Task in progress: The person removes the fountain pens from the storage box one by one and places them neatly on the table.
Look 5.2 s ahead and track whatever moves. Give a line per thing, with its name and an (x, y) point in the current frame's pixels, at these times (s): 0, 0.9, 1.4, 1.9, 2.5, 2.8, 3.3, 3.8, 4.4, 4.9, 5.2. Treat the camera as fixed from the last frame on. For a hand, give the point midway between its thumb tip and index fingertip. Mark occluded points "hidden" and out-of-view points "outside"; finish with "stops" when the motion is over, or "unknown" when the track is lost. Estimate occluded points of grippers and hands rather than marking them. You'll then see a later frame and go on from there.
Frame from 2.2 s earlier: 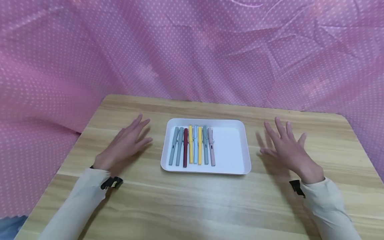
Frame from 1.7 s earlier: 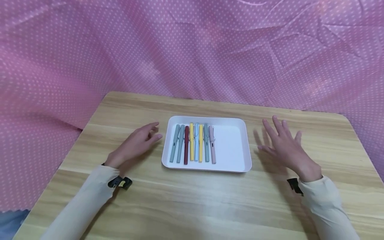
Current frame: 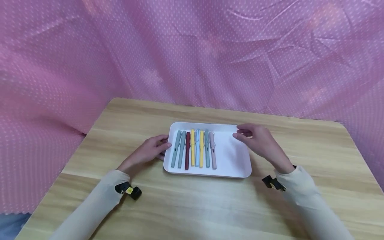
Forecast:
pink fountain pen: (213, 151) (213, 151) (213, 151) (213, 150) (215, 150) (218, 150) (219, 150) (218, 149) (217, 144) (221, 141) (227, 136)
right hand: (232, 131) (213, 139) (211, 144) (210, 146) (211, 146) (213, 145) (212, 145) (212, 144) (212, 140) (217, 138) (222, 133)

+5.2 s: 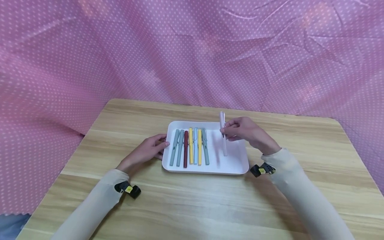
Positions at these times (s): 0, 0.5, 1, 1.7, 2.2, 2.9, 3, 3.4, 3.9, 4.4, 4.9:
pink fountain pen: (224, 134) (235, 134) (246, 134) (257, 139) (263, 142) (264, 146) (264, 146) (263, 149) stops
right hand: (219, 131) (231, 130) (242, 130) (253, 134) (258, 137) (260, 142) (260, 143) (260, 145) (258, 147) stops

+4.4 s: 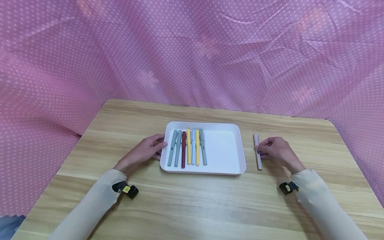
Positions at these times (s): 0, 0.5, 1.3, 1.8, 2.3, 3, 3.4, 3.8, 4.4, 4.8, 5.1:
right hand: (254, 149) (254, 149) (258, 150) (265, 147) (266, 143) (263, 137) (262, 134) (257, 132) (242, 128) (233, 128) (227, 129)

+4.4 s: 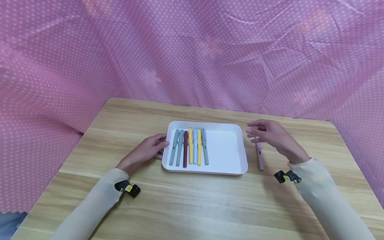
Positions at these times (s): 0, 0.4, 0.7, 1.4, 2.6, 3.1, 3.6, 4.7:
right hand: (244, 128) (235, 128) (229, 128) (214, 128) (203, 138) (203, 140) stops

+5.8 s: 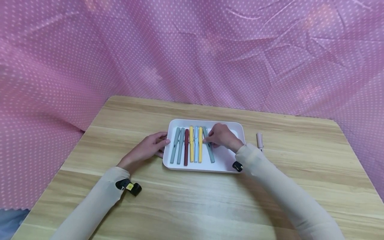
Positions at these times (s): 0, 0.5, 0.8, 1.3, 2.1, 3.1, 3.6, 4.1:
gray-green fountain pen: (209, 145) (210, 145) (210, 144) (209, 141) (215, 136) (238, 130) (247, 134) (255, 138)
right hand: (204, 141) (205, 140) (205, 140) (204, 136) (210, 130) (234, 123) (242, 127) (250, 131)

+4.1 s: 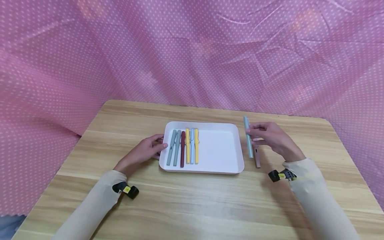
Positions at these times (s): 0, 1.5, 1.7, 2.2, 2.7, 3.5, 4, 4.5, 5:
gray-green fountain pen: (248, 137) (268, 149) stops
right hand: (244, 131) (264, 143) (265, 145) (265, 147) (264, 147) (266, 147) (275, 145) (276, 135) (257, 127)

